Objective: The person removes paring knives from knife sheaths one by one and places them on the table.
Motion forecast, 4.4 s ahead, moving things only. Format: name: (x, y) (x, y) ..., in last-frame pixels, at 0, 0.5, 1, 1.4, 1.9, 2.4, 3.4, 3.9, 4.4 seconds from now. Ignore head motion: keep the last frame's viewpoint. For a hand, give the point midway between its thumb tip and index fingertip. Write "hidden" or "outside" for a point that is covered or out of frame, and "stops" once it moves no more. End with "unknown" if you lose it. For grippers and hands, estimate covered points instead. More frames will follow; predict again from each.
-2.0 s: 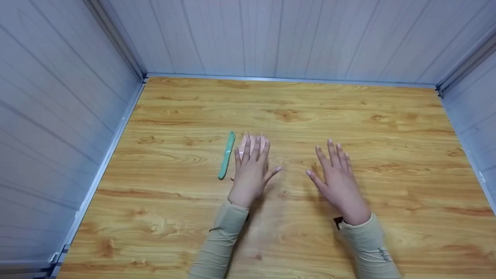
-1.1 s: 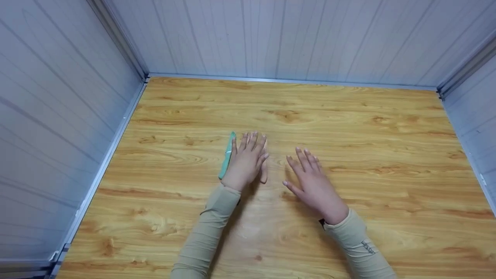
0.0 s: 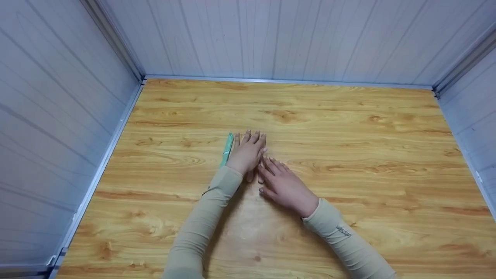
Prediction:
right hand: (257, 176) (257, 172) (256, 172) (255, 169) (255, 165) (257, 164) (261, 171) (261, 168) (261, 165)

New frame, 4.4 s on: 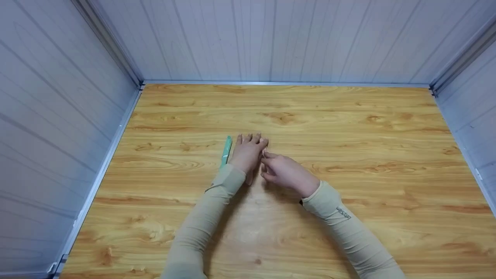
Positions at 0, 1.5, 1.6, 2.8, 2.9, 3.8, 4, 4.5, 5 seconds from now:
pink paring knife with white blade: (264, 161) (275, 152) (276, 152) (289, 155) (290, 155) (294, 157) (295, 158) stops
pink knife sheath: (263, 149) (269, 142) (270, 142) (280, 154) (281, 155) (281, 157) stops
left hand: (263, 145) (271, 141) (272, 141) (280, 146) (282, 146) (285, 155) (284, 156) stops
right hand: (259, 168) (277, 166) (278, 166) (300, 162) (302, 160) (309, 157) (309, 157) (308, 159) (307, 164)

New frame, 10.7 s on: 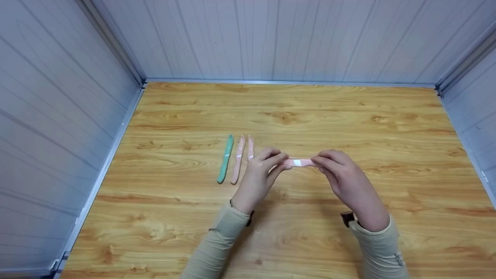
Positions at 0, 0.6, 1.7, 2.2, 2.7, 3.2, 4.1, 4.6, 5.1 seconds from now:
pink paring knife with white blade: (301, 163) (302, 163) (303, 163) (306, 163) (309, 163) (311, 163) (319, 159) (321, 154) (316, 157)
pink knife sheath: (286, 163) (286, 163) (286, 163) (286, 163) (282, 162) (281, 162) (273, 157) (281, 163) (281, 169)
left hand: (287, 160) (287, 161) (287, 162) (287, 161) (283, 160) (282, 160) (273, 155) (282, 161) (284, 168)
right hand: (312, 163) (314, 163) (315, 163) (317, 164) (320, 164) (322, 164) (331, 161) (328, 157) (321, 162)

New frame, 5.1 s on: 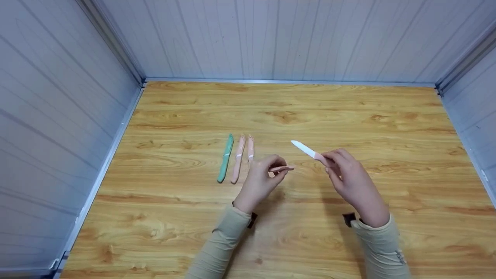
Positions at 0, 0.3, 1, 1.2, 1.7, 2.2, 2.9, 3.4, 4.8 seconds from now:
pink paring knife with white blade: (316, 156) (319, 154) (315, 157) (313, 158) (311, 160) (307, 161) (295, 164) (286, 164) (282, 161)
left hand: (284, 167) (287, 165) (285, 159) (285, 159) (284, 160) (279, 158) (271, 158) stops
right hand: (321, 161) (318, 160) (309, 163) (309, 164) (308, 165) (305, 166) (294, 168) (285, 169) (280, 163)

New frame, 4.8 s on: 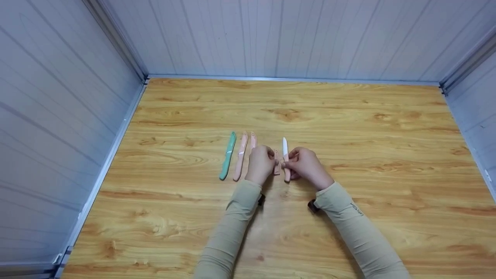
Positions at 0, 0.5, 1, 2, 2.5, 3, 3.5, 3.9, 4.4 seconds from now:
left hand: (273, 157) (272, 156) (269, 155) (270, 155) (269, 152) (269, 151) (270, 147) (265, 148) (260, 146)
right hand: (283, 161) (281, 160) (282, 160) (285, 160) (289, 159) (290, 157) (283, 155) (276, 158) (265, 167)

